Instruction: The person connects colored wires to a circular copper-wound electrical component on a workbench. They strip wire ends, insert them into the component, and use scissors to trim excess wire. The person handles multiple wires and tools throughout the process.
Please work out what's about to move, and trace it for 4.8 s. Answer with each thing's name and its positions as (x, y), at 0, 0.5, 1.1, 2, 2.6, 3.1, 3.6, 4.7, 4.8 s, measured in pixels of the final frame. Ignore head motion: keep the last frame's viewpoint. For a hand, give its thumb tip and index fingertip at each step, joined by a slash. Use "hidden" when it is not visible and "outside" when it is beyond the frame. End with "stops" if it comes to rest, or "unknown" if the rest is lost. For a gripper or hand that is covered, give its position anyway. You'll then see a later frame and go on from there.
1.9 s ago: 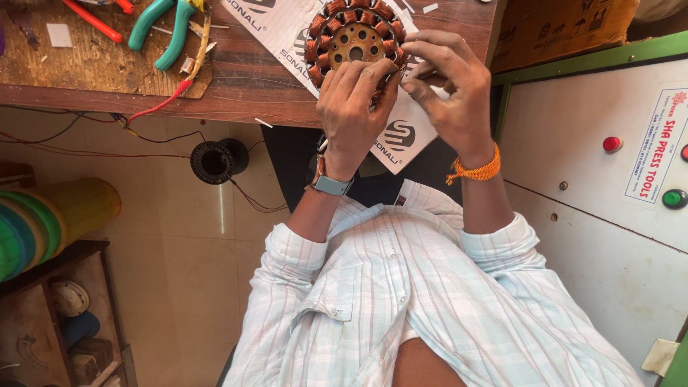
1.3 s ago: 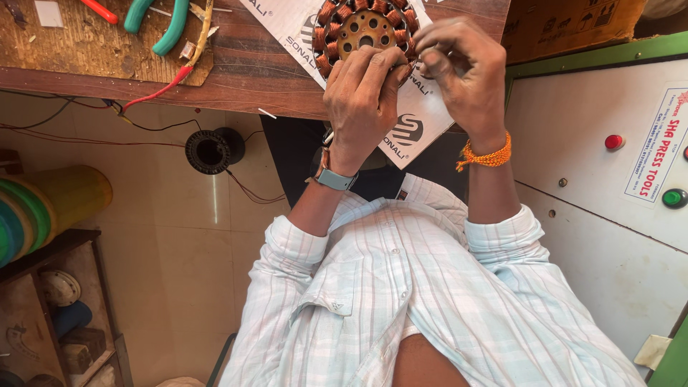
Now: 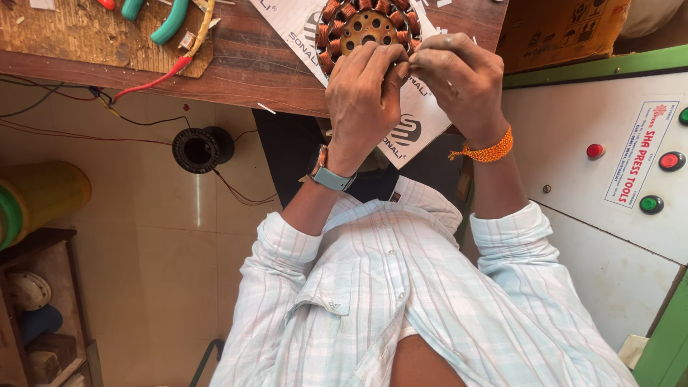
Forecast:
red wire with white sleeve: (410, 61) (410, 67) (408, 69) (412, 68) (408, 71) (406, 69) (415, 71) (363, 62) (363, 62)
left hand: (403, 63)/(401, 56) (404, 68)/(402, 54) (403, 68)/(401, 54) (404, 72)/(405, 60) (406, 72)/(406, 62) (407, 74)/(405, 69) (409, 78)/(404, 66) (373, 162)/(362, 139) (383, 158)/(373, 137)
right hand: (406, 68)/(419, 55) (417, 72)/(424, 67) (417, 71)/(418, 76) (425, 70)/(420, 80) (422, 68)/(423, 80) (416, 70)/(421, 64) (430, 56)/(423, 84) (460, 73)/(447, 64) (431, 138)/(420, 138)

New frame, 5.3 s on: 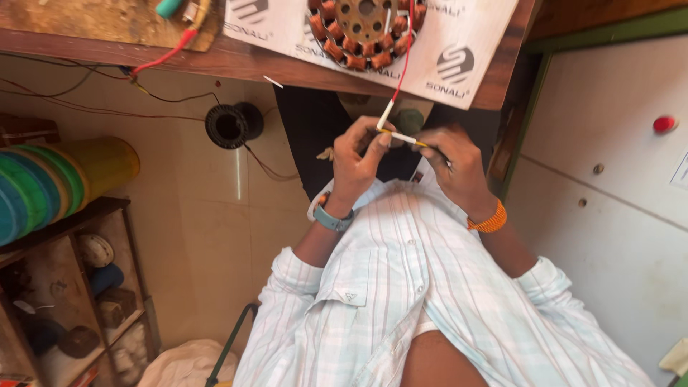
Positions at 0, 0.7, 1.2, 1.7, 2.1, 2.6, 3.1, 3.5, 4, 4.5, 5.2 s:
yellow wire with white sleeve: (414, 141) (415, 135) (351, 124) (242, 136) (258, 135) (284, 123) (323, 77) (365, 27) (389, 2) (404, 17) (410, 15)
left hand: (390, 133)/(394, 128) (358, 139)/(363, 131) (364, 142)/(357, 114) (199, 144)/(203, 125) (224, 137)/(227, 122) (270, 115)/(270, 101) (325, 77)/(322, 58) (374, 28)/(374, 10) (386, 8)/outside (400, 21)/(404, 3) (410, 18)/(409, 5)
right hand: (419, 147)/(419, 143) (458, 132)/(464, 129) (394, 126)/(390, 119) (430, 32)/(441, 31) (408, 30)/(407, 22) (407, 32)/(410, 17) (412, 10)/(412, 4) (417, 11)/(419, 1) (414, 20)/(423, 8) stops

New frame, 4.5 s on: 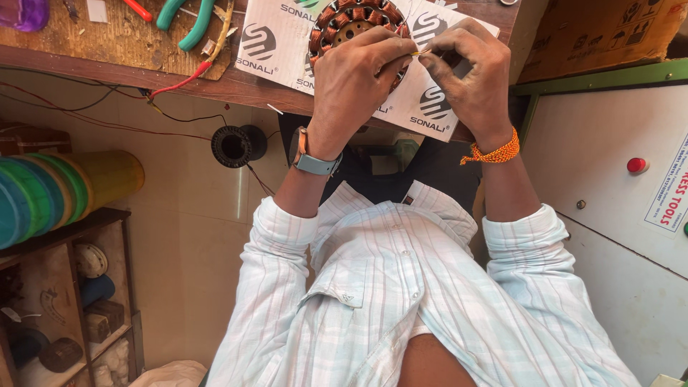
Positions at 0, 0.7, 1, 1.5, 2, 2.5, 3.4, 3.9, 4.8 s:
right hand: (419, 58)/(430, 48) (421, 60)/(431, 50) (424, 54)/(431, 46) (430, 45)/(437, 44) (430, 48)/(442, 45) (425, 51)/(441, 48) (408, 35)/(421, 29) (409, 47)/(419, 40) (416, 55)/(424, 46)

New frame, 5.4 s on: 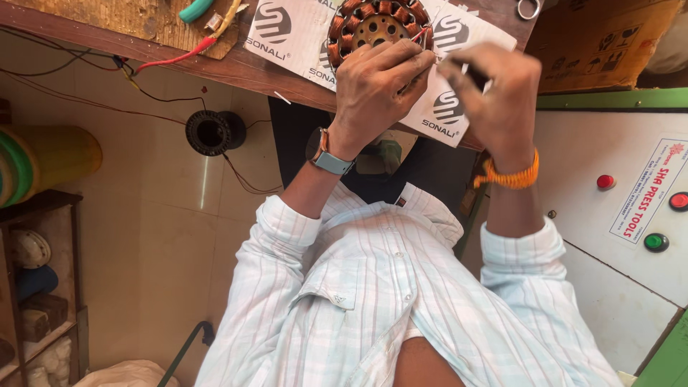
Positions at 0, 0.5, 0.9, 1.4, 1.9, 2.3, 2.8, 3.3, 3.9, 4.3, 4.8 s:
left hand: (425, 70)/(430, 58) (429, 69)/(437, 55) (437, 72)/(435, 59) (432, 64)/(433, 49) (426, 64)/(428, 50) (425, 65)/(426, 48) (434, 58)/(433, 42) (433, 51)/(430, 39) (437, 56)/(436, 39) (437, 57)/(434, 42) (437, 62)/(437, 47)
right hand: (442, 69)/(451, 60) (449, 48)/(455, 38) (443, 44)/(451, 40) (441, 46)/(450, 38) (435, 44)/(444, 38) (434, 43)/(444, 29) (442, 26)/(451, 14) (470, 58)/(457, 51) (448, 74)/(454, 43) (461, 66)/(456, 54) (451, 55)/(457, 53)

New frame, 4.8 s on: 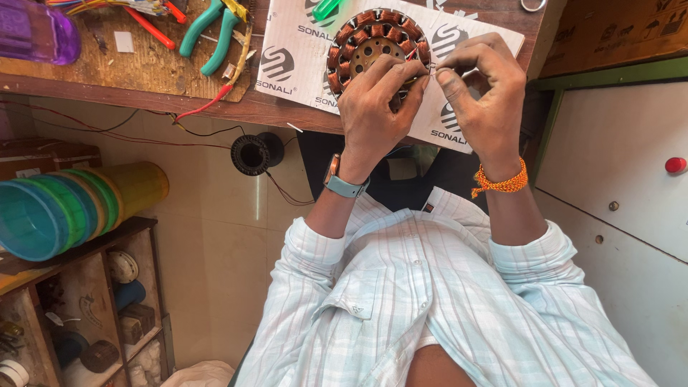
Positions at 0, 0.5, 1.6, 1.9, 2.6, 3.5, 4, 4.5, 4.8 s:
left hand: (424, 81)/(421, 68) (422, 78)/(419, 67) (422, 84)/(420, 76) (420, 83)/(416, 75) (420, 83)/(417, 73) (420, 89)/(419, 80) (425, 93)/(421, 82) (424, 91)/(419, 90) (424, 100)/(413, 84)
right hand: (436, 73)/(443, 70) (426, 79)/(436, 66) (438, 80)/(439, 93) (430, 86)/(441, 74) (428, 86)/(436, 79) (438, 83)/(440, 90) (439, 86)/(434, 84) (431, 93)/(443, 90) (473, 74)/(460, 108)

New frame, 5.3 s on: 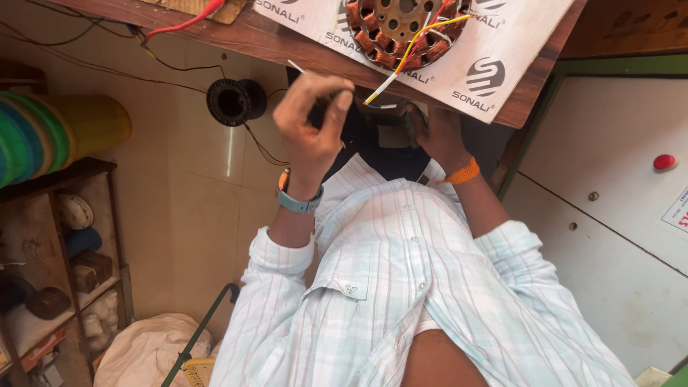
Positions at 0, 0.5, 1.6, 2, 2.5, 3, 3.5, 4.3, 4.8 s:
copper-wound circular stator: (406, 15) (406, 15) (406, 15) outside outside outside outside (395, 5) (413, 2)
blue wire with white sleeve: (376, 106) (383, 118) (408, 124) (430, 122) (439, 116) (442, 115) (446, 115) (445, 118) (447, 121)
left hand: (349, 89)/(345, 85) (376, 116)/(380, 111) (379, 44)/(375, 29) outside outside outside (439, 24)/outside (424, 4)/(485, 10) (424, 22)/(491, 30)
right hand: (412, 106)/(417, 90) (412, 135)/(410, 125) (449, 138)/(444, 132) (467, 130)/(466, 122) (480, 121)/(476, 115) (487, 118)/(480, 114) (487, 119)/(480, 115) (484, 121)/(476, 120) (487, 122)/(479, 121)

